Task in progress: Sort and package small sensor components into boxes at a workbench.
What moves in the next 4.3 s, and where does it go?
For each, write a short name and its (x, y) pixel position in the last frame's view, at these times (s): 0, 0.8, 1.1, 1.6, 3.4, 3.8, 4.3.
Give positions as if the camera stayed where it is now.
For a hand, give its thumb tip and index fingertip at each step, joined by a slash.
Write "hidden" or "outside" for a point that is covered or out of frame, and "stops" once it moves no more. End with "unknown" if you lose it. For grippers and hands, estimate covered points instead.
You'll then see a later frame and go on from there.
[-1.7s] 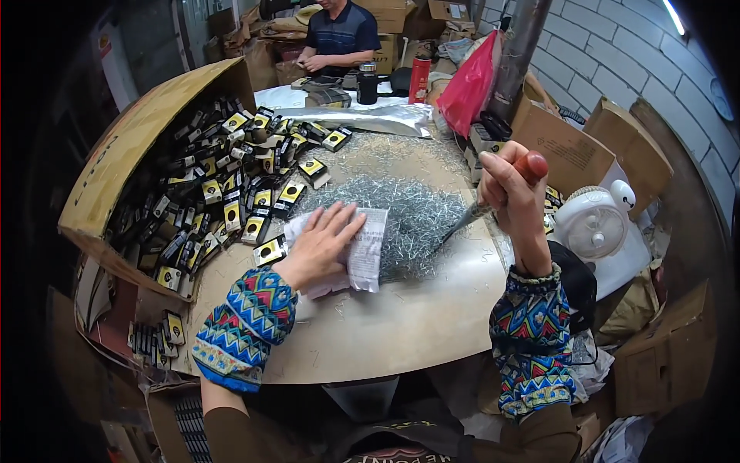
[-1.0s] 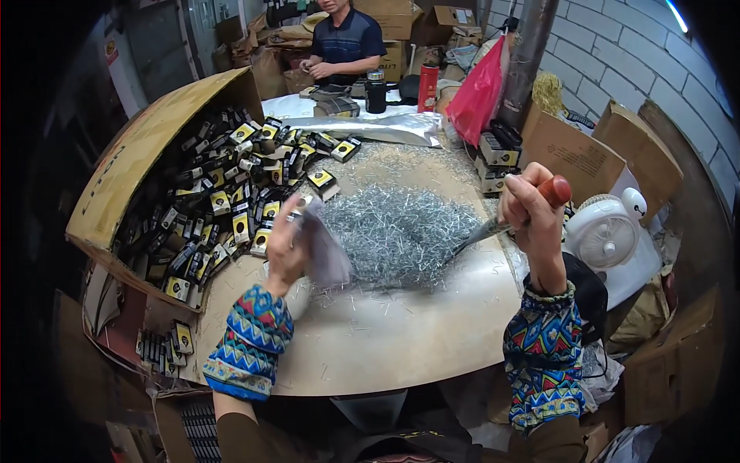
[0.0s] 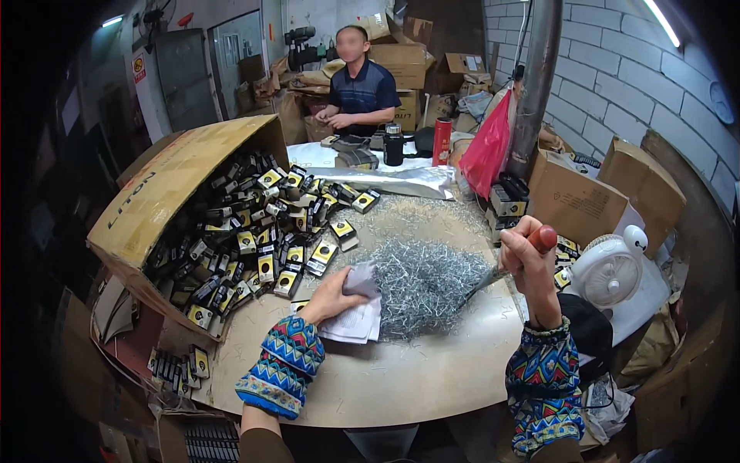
tangled bunch of metal pins: (425, 286) (380, 268) (394, 298) (395, 292) (404, 219) (362, 205) (382, 192)
folded white printed paper: (356, 307) (309, 295) (330, 324) (330, 299) (276, 211) (230, 108) hidden
long blade with red handle: (504, 270) (502, 249) (464, 282) (467, 285) (559, 222) (506, 163) (498, 128)
left hand: (366, 301)/(355, 274) (290, 275)/(291, 261) (334, 324)/(317, 275) (336, 303)/(313, 261) (266, 188)/(260, 177) (226, 85)/(214, 79) (308, 46)/(300, 31)
right hand: (504, 232)/(513, 245) (539, 188)/(544, 214) (451, 240)/(470, 254) (465, 237)/(483, 249) (657, 218)/(640, 256) (569, 105)/(568, 152) (534, 65)/(552, 93)

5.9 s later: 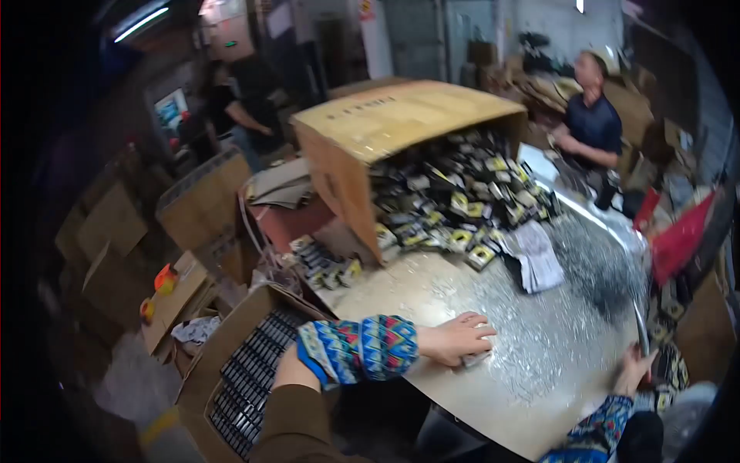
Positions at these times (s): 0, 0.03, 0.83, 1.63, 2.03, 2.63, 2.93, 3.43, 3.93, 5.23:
small black and yellow box: (474, 357) (474, 349) (416, 395) outside outside outside (409, 459) (416, 460) (417, 454) hidden
left hand: (448, 356)/(479, 342) (461, 350)/(490, 334) (406, 391)/(410, 358) (409, 450)/(411, 446) (408, 455)/(409, 447) outside/(392, 449) (416, 462)/(409, 428) (428, 454)/(422, 424) (427, 448)/(418, 427) (350, 276)/(342, 248)
right hand: (632, 334)/(632, 331) (638, 339)/(634, 337) (510, 384)/(517, 365) (453, 382)/(467, 359) (453, 435)/(447, 418) (421, 458)/(421, 448) (422, 451)/(424, 445) (422, 449)/(429, 435) (426, 444)/(432, 433) (466, 394)/(467, 384)

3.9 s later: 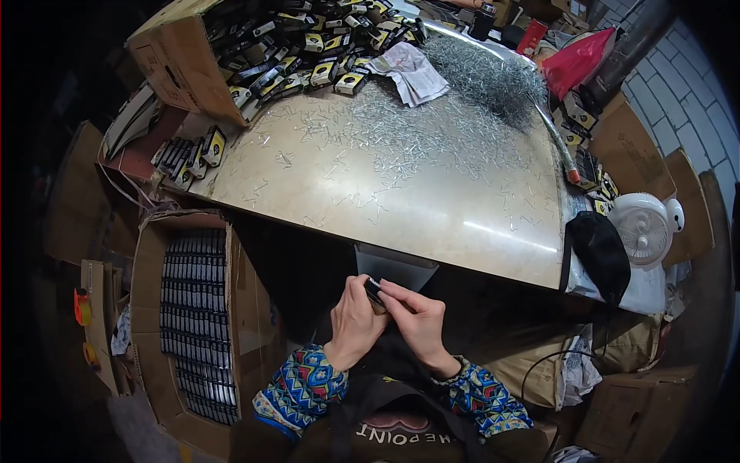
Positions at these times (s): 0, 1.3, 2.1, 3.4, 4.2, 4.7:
small black and yellow box: (323, 73) (323, 73) (323, 73) (325, 220) (370, 336) (365, 329)
left hand: (388, 302)/(368, 279) (244, 147)/(228, 121) (363, 132)/(354, 119) (307, 190)/(320, 190) (368, 322)/(371, 317) (376, 339)/(361, 310)
right hand: (385, 295)/(386, 280) (405, 225)/(401, 212) (390, 211)/(392, 185) (452, 187)/(459, 165) (417, 283)/(398, 265) (382, 337)/(368, 318)

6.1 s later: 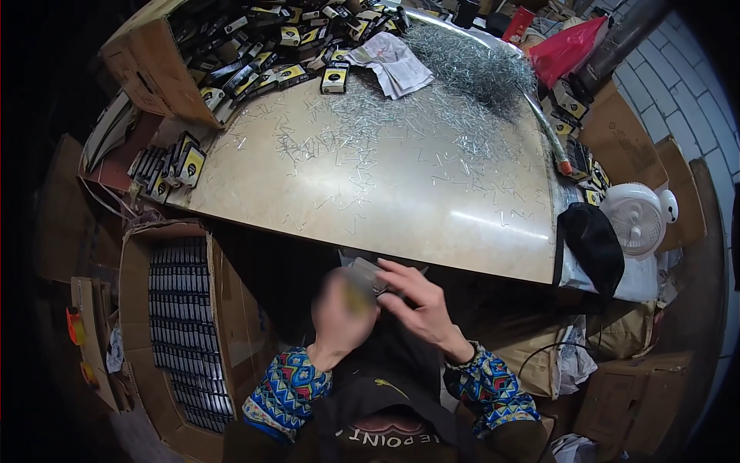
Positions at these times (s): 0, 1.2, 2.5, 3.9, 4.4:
small black and yellow box: (363, 287) (377, 290) (381, 290) (383, 261) (444, 215)
left hand: (379, 305)/(345, 268) (393, 305)/(366, 263) (389, 299)/(374, 267) (393, 260)/(377, 238) (394, 237)/(384, 218)
right hand: (384, 299)/(380, 275) (398, 278)/(405, 264) (390, 286)/(390, 271) (392, 270)/(389, 251) (454, 224)/(446, 205)

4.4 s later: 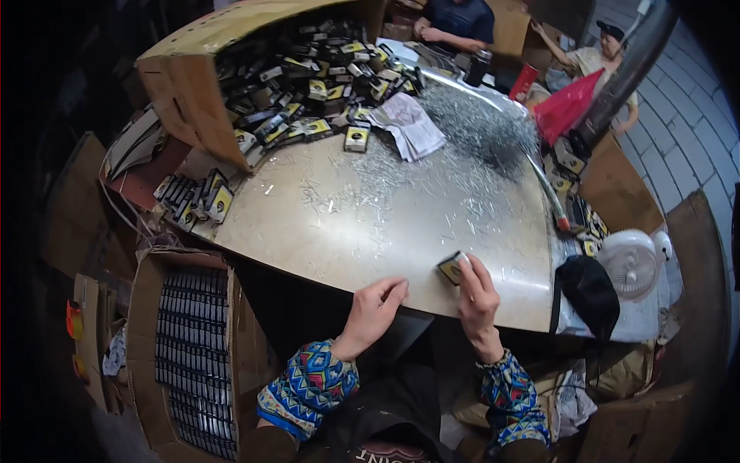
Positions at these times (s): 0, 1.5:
small black and yellow box: (318, 128) (335, 268)
left hand: (408, 286)/(398, 269) (328, 252)/(334, 244)
right hand: (461, 277)/(455, 260) (474, 236)/(478, 219)

